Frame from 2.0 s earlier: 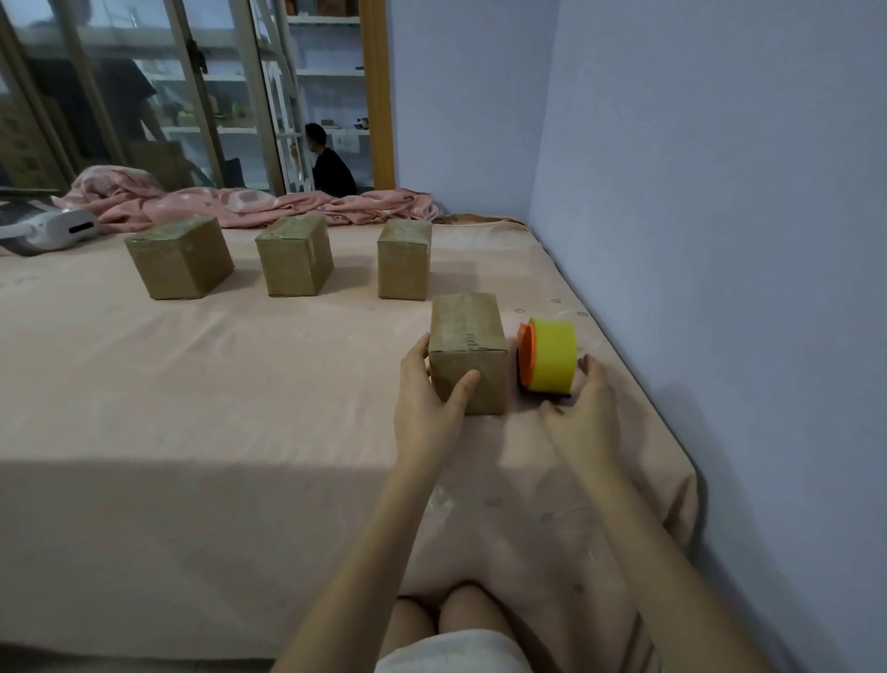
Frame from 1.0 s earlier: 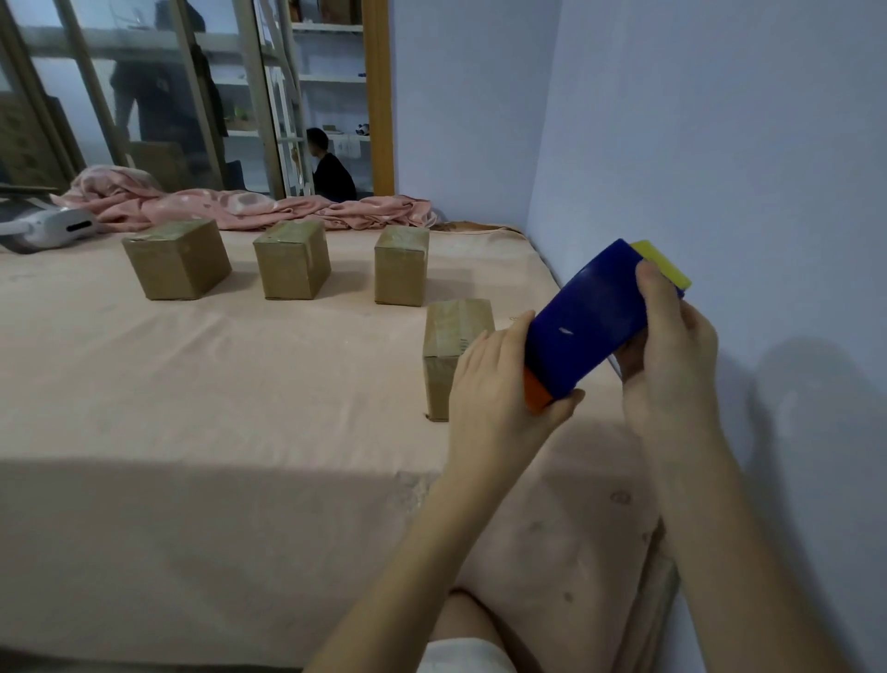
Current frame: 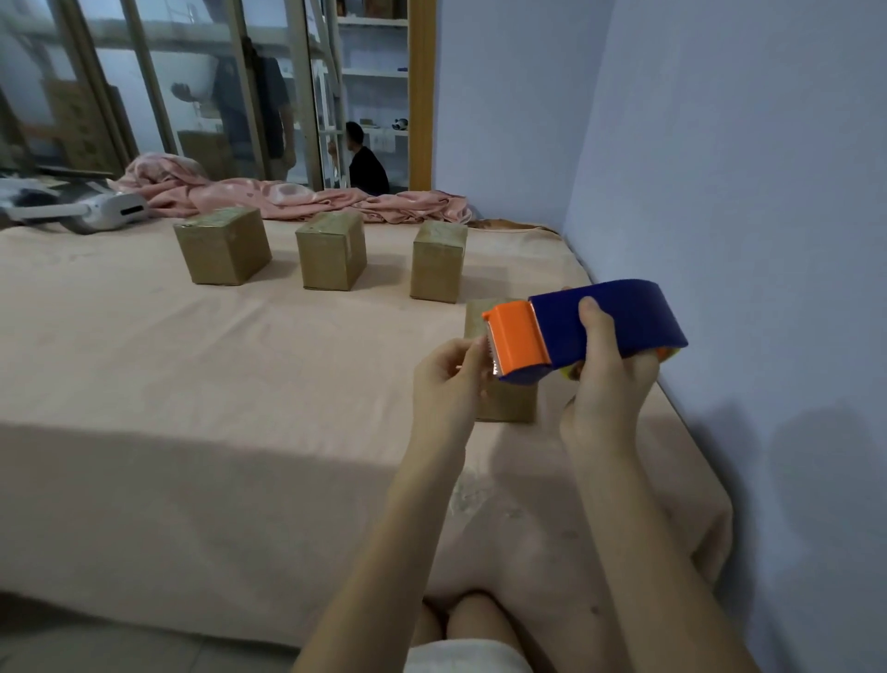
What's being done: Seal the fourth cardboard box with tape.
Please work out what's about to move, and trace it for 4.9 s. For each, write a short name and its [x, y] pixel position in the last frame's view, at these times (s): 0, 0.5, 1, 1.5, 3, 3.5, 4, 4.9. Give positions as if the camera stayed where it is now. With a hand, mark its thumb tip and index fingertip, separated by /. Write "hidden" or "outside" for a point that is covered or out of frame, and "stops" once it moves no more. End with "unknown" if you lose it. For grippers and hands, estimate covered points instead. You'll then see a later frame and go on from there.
small brown cardboard box: [502, 389] [502, 389] [502, 389] [502, 389] [489, 362] [494, 352] [508, 346] [516, 340]
blue and orange tape dispenser with yellow roll: [589, 329] [574, 319] [607, 298] [579, 276] [565, 276] [594, 290] [698, 262] [631, 318]
left hand: [479, 337]/[503, 352] [455, 336]/[476, 356] [432, 338]/[454, 361] [446, 323]/[453, 357] [515, 374]/[484, 323] [497, 383]/[485, 359] [501, 389]/[488, 360] [497, 377]/[499, 349]
right hand: [583, 297]/[614, 294] [576, 279]/[609, 295] [595, 263]/[634, 265] [512, 262]/[557, 241] [498, 266]/[538, 241] [546, 264]/[591, 246] [626, 254]/[648, 258] [579, 311]/[606, 302]

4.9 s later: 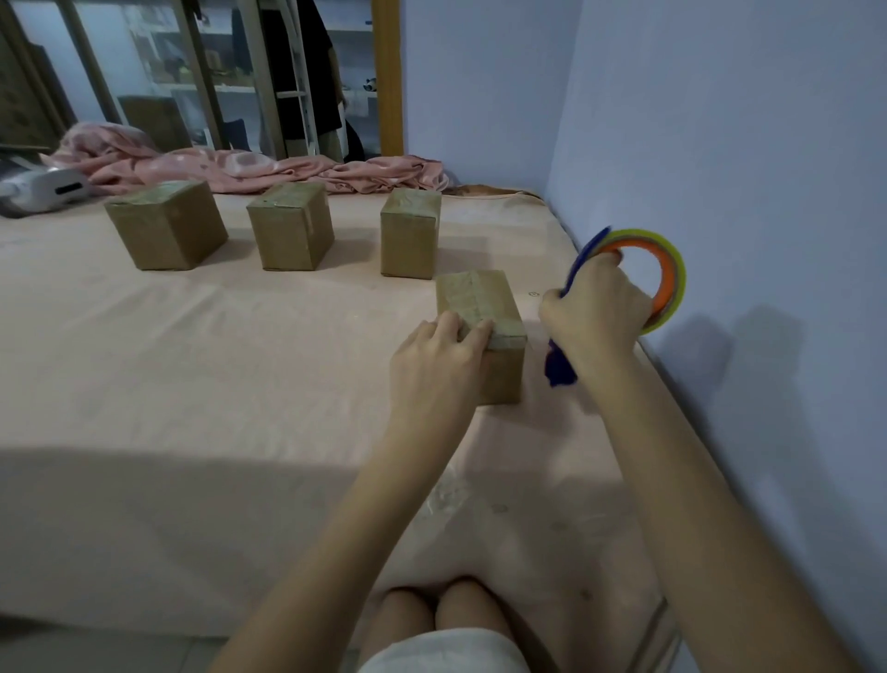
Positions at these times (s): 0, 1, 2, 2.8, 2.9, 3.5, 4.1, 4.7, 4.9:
small brown cardboard box: [485, 333] [483, 325] [482, 336] [466, 360] [459, 363] stops
blue and orange tape dispenser with yellow roll: [619, 291] [588, 296] [591, 369] stops
left hand: [474, 364]/[475, 333] [488, 373]/[491, 334] [482, 356]/[436, 283] [412, 363]/[433, 337] [398, 365]/[419, 342] [410, 379]/[402, 344] [412, 378]/[407, 346] stops
right hand: [562, 286]/[592, 274] [567, 342]/[573, 313] [633, 372]/[641, 318] [523, 359]/[510, 333] [512, 369]/[509, 338] [508, 379]/[510, 347] [495, 379]/[504, 348] [500, 373]/[509, 352] [494, 371]/[500, 351]

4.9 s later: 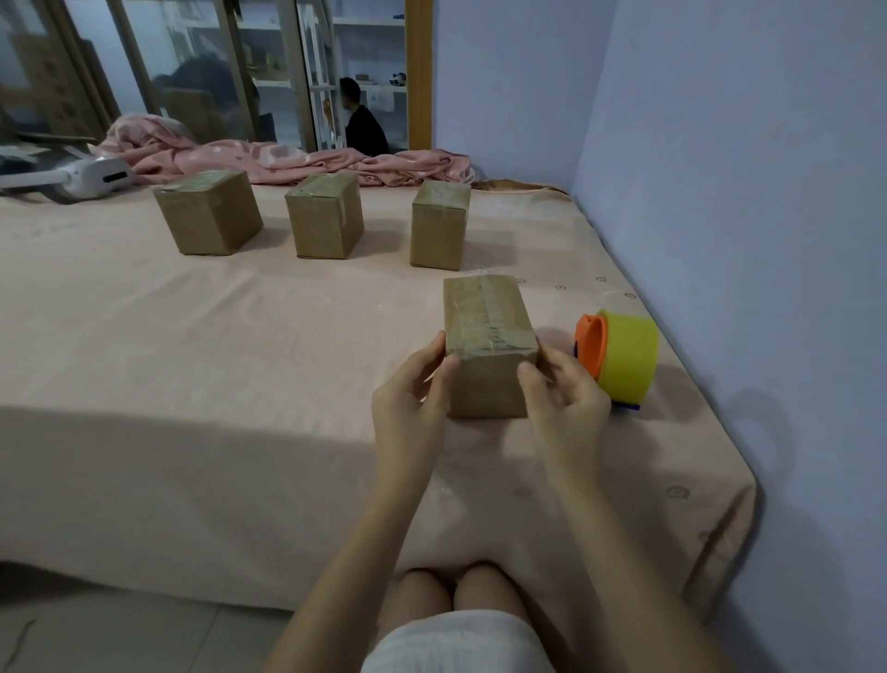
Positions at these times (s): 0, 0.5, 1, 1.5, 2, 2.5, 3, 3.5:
small brown cardboard box: [489, 347] [490, 346] [490, 345] [479, 343] [466, 318] [525, 332] [512, 345] [523, 350]
left hand: [450, 358]/[441, 331] [470, 345]/[448, 337] [470, 349]/[446, 330] [421, 334]/[429, 316] [478, 351]/[455, 318] [501, 276]/[496, 284] [489, 287]/[497, 297] [517, 371]/[518, 321]
right hand: [525, 357]/[530, 339] [522, 355]/[534, 335] [505, 350]/[527, 338] [560, 307]/[540, 300] [529, 254]/[508, 273] [485, 434]/[503, 366] [607, 401]/[649, 367] [586, 392]/[613, 373]

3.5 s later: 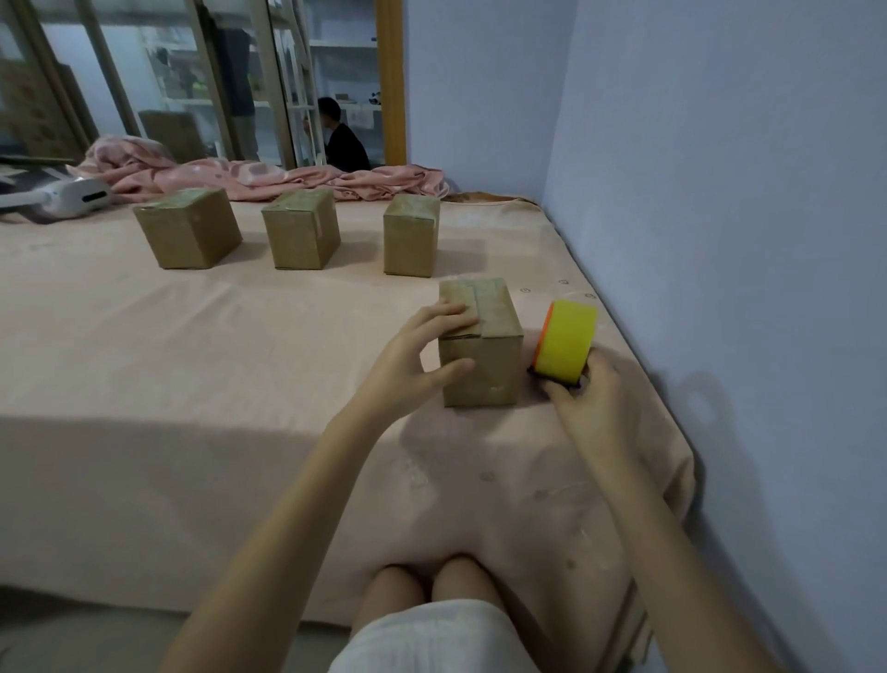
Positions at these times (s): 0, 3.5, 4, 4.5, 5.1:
small brown cardboard box: [480, 343] [465, 328] stops
blue and orange tape dispenser with yellow roll: [563, 343] [576, 325] [644, 253] [656, 236] [617, 273]
left hand: [474, 362]/[475, 317] [460, 320]/[462, 353] [372, 300]/[380, 326] [409, 301]/[416, 331] [416, 332]/[424, 358]
right hand: [542, 381]/[566, 363] [577, 281]/[614, 300] [597, 229]/[670, 210] [588, 223]/[660, 190] [560, 264]/[611, 235]

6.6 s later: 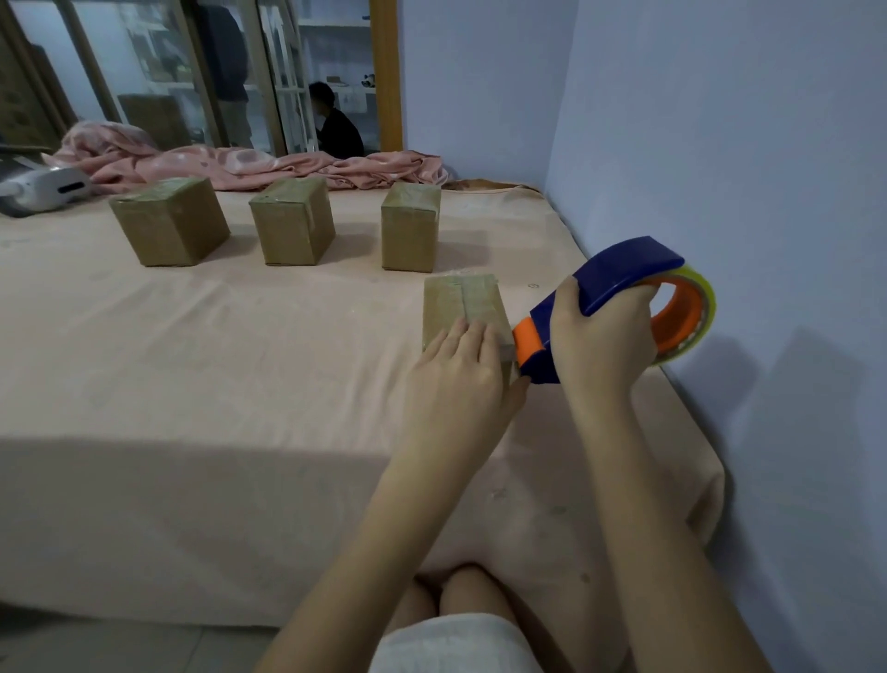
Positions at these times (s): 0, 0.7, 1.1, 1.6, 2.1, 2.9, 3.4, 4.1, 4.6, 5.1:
small brown cardboard box: [466, 336] [470, 331] [472, 326] [472, 325] [471, 334] [469, 346] [466, 354] [463, 366] [460, 361] [454, 362]
blue and orange tape dispenser with yellow roll: [618, 305] [660, 308] [627, 295] [572, 309] [577, 349] stops
left hand: [525, 366]/[493, 326] [472, 386]/[479, 349] [472, 389]/[481, 352] [499, 374]/[494, 343] [496, 383]/[492, 338] [446, 359]/[405, 317] unknown
right hand: [566, 277]/[621, 262] [608, 285]/[641, 279] [581, 276]/[605, 286] [567, 353]/[568, 323] [619, 387]/[585, 342] [525, 345]/[508, 326] unknown

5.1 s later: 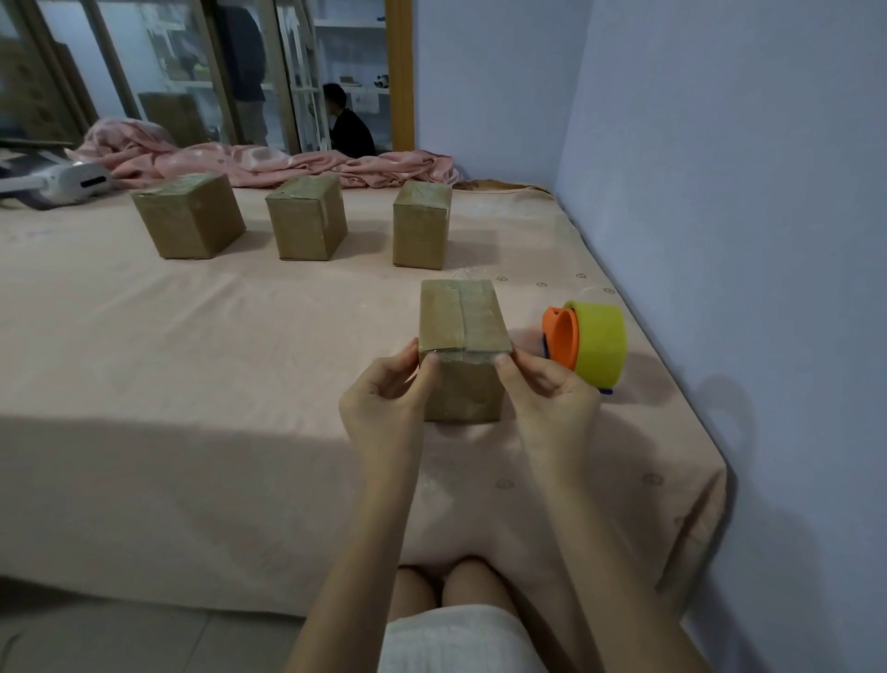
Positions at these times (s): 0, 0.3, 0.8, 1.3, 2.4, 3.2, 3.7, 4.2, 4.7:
small brown cardboard box: [464, 350] [464, 350] [461, 349] [466, 348] [466, 347] [454, 350] [513, 249] [514, 224] [525, 233]
left hand: [431, 356]/[424, 345] [433, 369]/[418, 346] [422, 334]/[402, 319] [452, 357]/[427, 335] [440, 351]/[423, 323] [485, 313]/[454, 304] [538, 219]/[510, 214] [539, 202]/[517, 189] [543, 193]/[513, 187]
right hand: [502, 360]/[513, 342] [500, 363]/[511, 342] [502, 342]/[506, 332] [496, 346]/[510, 334] [483, 351]/[507, 338] [544, 317]/[527, 302] [565, 225]/[568, 232] [572, 239]/[575, 245] [572, 249]/[577, 254]

